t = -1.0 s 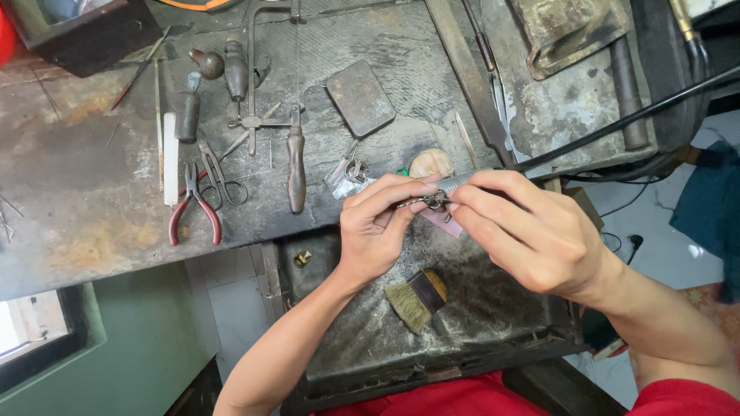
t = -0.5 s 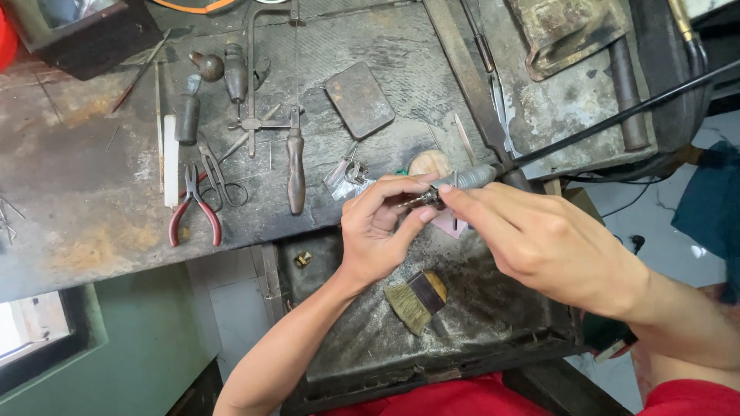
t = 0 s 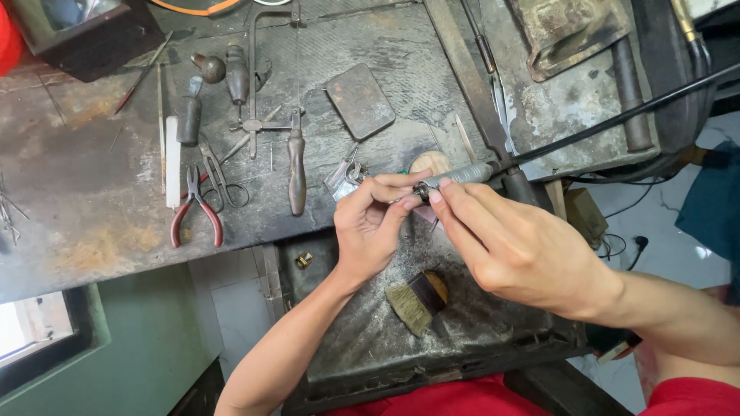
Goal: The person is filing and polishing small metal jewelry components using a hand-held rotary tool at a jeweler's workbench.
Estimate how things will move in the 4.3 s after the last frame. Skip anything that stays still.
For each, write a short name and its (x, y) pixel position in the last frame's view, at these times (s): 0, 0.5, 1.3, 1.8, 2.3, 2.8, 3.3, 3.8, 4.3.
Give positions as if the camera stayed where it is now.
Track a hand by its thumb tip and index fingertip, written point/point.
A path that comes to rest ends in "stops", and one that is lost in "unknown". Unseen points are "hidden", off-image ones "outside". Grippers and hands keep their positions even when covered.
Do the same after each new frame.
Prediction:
gray rotary tool handpiece with drill bit: (459, 178) (457, 178) (460, 181) (472, 188) (474, 189) (478, 195) (529, 222) (695, 317) (678, 289)
small metal chuck key: (436, 211) (433, 199) (437, 202) (464, 212) (461, 214) (455, 223) (542, 259) (654, 303) outside
left hand: (413, 196)/(403, 206) (414, 196)/(403, 208) (419, 194)/(404, 213) (440, 213)/(425, 197) (438, 209)/(439, 202) (442, 215)/(446, 208) (512, 265)/(514, 248) (713, 348)/outside (696, 328)/outside
right hand: (453, 217)/(439, 195) (450, 205)/(446, 197) (448, 201)/(448, 209) (469, 212)/(463, 209) (468, 213)/(460, 211) (480, 232)/(463, 215) (559, 252)/(549, 251) (712, 337)/(700, 328) (722, 291)/(678, 328)

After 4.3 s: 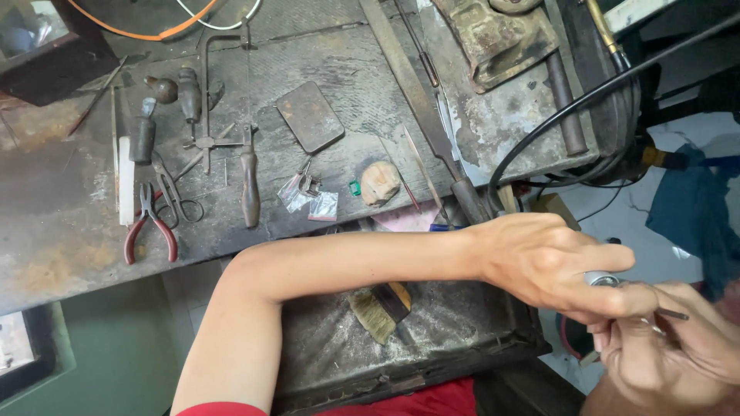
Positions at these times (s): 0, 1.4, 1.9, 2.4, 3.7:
gray rotary tool handpiece with drill bit: (601, 281) (427, 252) (502, 308) (551, 309) (509, 141)
small metal chuck key: (653, 327) (380, 95) stops
slim metal file with dark handle: (427, 176) (427, 176) (427, 176) (416, 177) (341, 77)
left hand: (619, 317)/(652, 297) (382, 285)/(386, 283) (436, 319)/(426, 286) (441, 212)/(448, 207) (297, 123)/(300, 107)
right hand: (632, 280)/(598, 318) (458, 186)/(457, 188) (510, 299)/(499, 284) (560, 299)/(555, 288) (529, 152)/(519, 150)

